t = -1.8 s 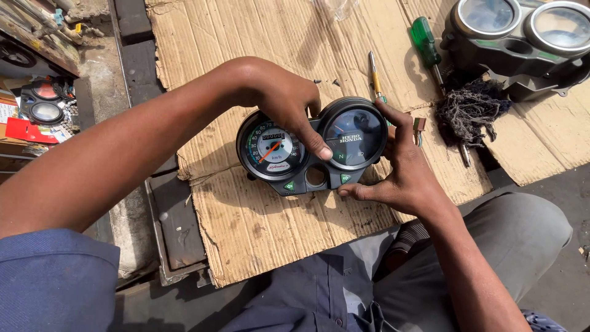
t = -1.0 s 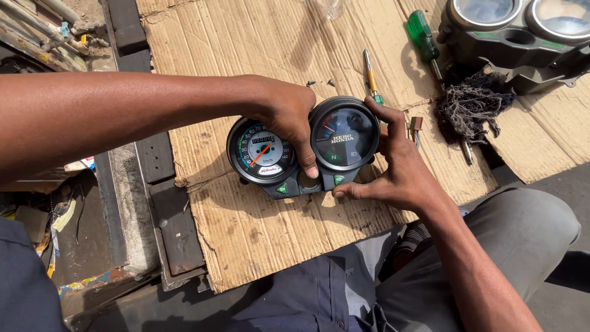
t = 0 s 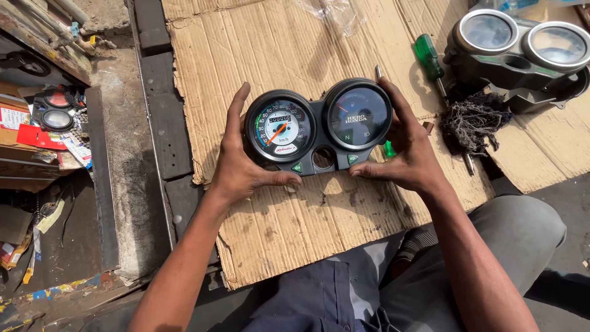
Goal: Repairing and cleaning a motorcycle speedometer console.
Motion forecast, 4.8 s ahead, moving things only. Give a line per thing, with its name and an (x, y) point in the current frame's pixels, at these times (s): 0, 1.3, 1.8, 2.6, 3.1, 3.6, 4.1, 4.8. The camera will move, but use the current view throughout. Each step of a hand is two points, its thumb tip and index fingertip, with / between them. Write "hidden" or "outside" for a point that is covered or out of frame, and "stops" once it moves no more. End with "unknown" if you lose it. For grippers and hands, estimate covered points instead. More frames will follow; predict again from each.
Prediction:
twin-dial speedometer console: (318, 127) (308, 86) (309, 86) (305, 88) (339, 50) (347, 52) (321, 75) (334, 96)
left hand: (299, 182)/(250, 84) (290, 143)/(255, 47) (291, 141)/(257, 49) (289, 142)/(257, 49) (327, 102)/outside (324, 131)/(283, 9) (300, 143)/(253, 35) (321, 157)/(314, 62)
right hand: (351, 172)/(381, 80) (336, 128)/(369, 43) (336, 129)/(370, 44) (335, 128)/(367, 43) (364, 106)/(387, 39) (369, 120)/(422, 32) (356, 140)/(413, 36) (335, 131)/(397, 46)

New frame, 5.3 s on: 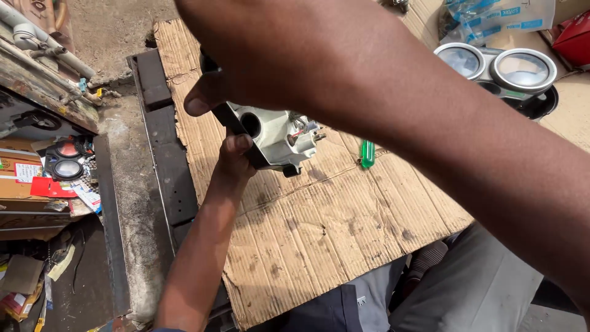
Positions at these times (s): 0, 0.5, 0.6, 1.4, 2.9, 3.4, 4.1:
twin-dial speedometer console: (272, 136) (270, 129) (275, 126) (319, 116) (300, 120) stops
left hand: (250, 144)/(261, 111) (211, 150)/(309, 110) (224, 149)/(306, 116) (284, 146)/(293, 121) (290, 133)/(294, 120) (291, 132)/(297, 117) (289, 129)/(292, 113)
right hand: (200, 128)/(204, 17) (317, 159)/(319, 120) (308, 159)/(314, 114) (341, 156)/(357, 119) (331, 117)/(333, 99) (327, 116)/(330, 106) (328, 114)/(327, 111)

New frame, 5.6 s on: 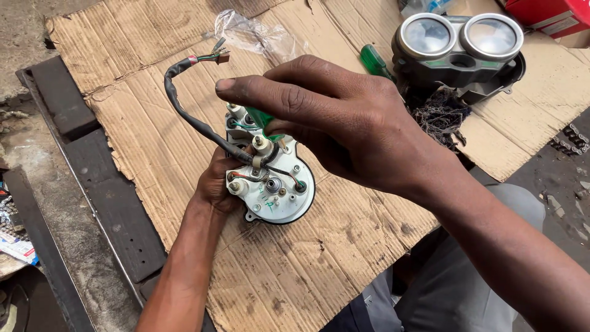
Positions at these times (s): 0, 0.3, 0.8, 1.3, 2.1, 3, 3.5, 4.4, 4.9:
twin-dial speedometer console: (270, 166) (271, 167) (270, 166) (274, 195) (273, 179) (235, 125) (240, 129) (235, 124) (223, 146)
small green screwdriver with yellow sleeve: (261, 118) (262, 118) (267, 106) hidden hidden (290, 121) (316, 137) stops
left hand: (252, 156)/(261, 135) (252, 157)/(262, 134) (252, 159)/(258, 139) (243, 162)/(256, 149) (257, 155)/(257, 136) (246, 149)/(228, 125) (254, 154)/(226, 126) (248, 153)/(221, 123) (62, 198)/(172, 109)
right hand: (267, 134)/(240, 96) (268, 135)/(240, 100) (260, 126)/(243, 76) (282, 140)/(266, 129) (332, 108)/(334, 87) (338, 121)/(326, 91) (326, 150)/(335, 132) (315, 144)/(319, 134) (366, 145)/(316, 122)

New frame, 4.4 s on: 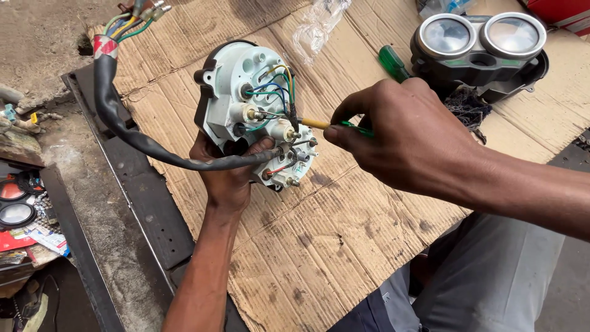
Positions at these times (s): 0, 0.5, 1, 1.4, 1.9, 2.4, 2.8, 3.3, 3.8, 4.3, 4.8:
twin-dial speedometer console: (258, 115) (247, 137) (309, 140) (291, 143) (291, 140) (293, 141) (293, 142) (291, 140) (292, 141) (301, 141) (304, 151)
small green screwdriver with yellow sleeve: (339, 127) (340, 122) (350, 157) (301, 170) (352, 159) (352, 155) (349, 155) (350, 148) (347, 147) (351, 155) (358, 153)
left hand: (270, 144)/(244, 114) (102, 182)/(199, 101) (239, 141)/(261, 108) (308, 189)/(272, 128) (316, 187)/(270, 120) (318, 187)/(270, 120) (316, 189)/(278, 119) (314, 187)/(277, 117) (313, 185)/(275, 118) (320, 190)/(286, 118) (319, 194)/(285, 124)
right hand: (338, 135)/(341, 124) (390, 135)/(341, 111) (363, 178)/(354, 157) (308, 189)/(308, 167) (366, 177)/(359, 156) (373, 177)/(359, 155) (381, 168)/(356, 153) (375, 168)/(354, 148) (366, 167)/(351, 134) (365, 154)/(353, 156) (370, 174)/(351, 151)

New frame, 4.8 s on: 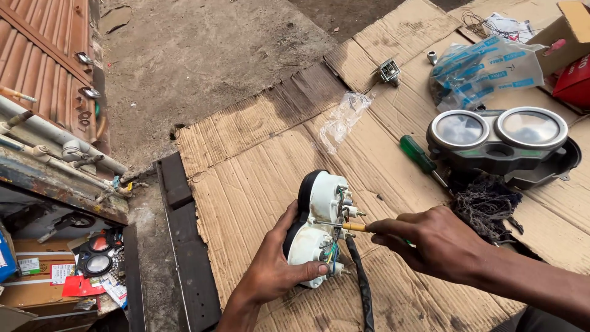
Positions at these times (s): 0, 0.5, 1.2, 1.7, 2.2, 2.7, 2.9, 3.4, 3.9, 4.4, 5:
twin-dial speedometer console: (316, 226) (304, 218) (315, 218) (320, 216) (313, 213) (314, 213) (311, 211) (313, 213) (318, 211) (314, 205) (315, 204)
small green screwdriver with yellow sleeve: (367, 228) (358, 223) (351, 225) (337, 232) (348, 223) (346, 224) (346, 220) (347, 227) (348, 224) (348, 217) (351, 218)
left hand: (327, 266)/(302, 202) (314, 264)/(291, 197) (321, 259)/(299, 196) (329, 260)/(310, 193) (323, 255)/(299, 192) (325, 255)/(305, 191) (324, 253)/(303, 190) (323, 260)/(307, 189) (326, 260)/(311, 188) (323, 248)/(302, 185) (328, 248)/(308, 181)
right hand: (380, 248)/(361, 226) (385, 242)/(361, 225) (371, 246)/(359, 221) (379, 256)/(351, 232) (383, 238)/(359, 222) (359, 229)/(360, 234) (380, 239)/(352, 221) (365, 230)/(360, 229) (382, 242)/(357, 224) (366, 234)/(358, 206) (360, 220)/(357, 219)

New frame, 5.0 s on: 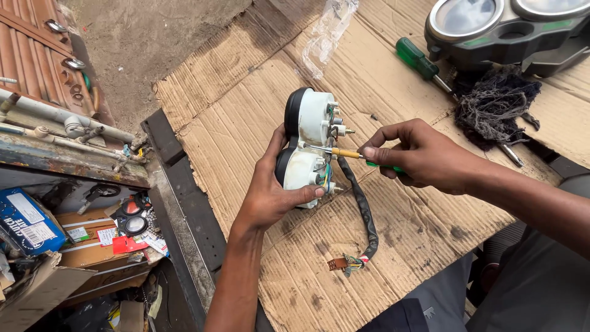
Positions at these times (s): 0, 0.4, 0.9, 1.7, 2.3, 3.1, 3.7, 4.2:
twin-dial speedometer console: (307, 148) (305, 148) (297, 145) (280, 152) (280, 148) (269, 147) (257, 149) (272, 172)
small green screwdriver with yellow sleeve: (360, 155) (360, 153) (353, 151) (343, 156) (336, 150) (435, 126) (427, 130) (427, 130)
console cover with silver rings: (507, 20) (507, 20) (507, 20) (507, 20) (507, 20) (507, 20) outside outside
left hand: (324, 194)/(298, 122) (320, 198)/(291, 123) (316, 193)/(290, 122) (298, 203)/(271, 125) (296, 203)/(268, 122) (243, 177)/(255, 135) (218, 167)/(246, 139) (229, 178)/(259, 147)
right hand: (362, 157)/(361, 156) (375, 168)/(357, 149) (356, 167)/(350, 149) (345, 167)/(341, 156) (355, 169)/(335, 159) (444, 145)/(443, 120) (513, 43)/(511, 8) outside

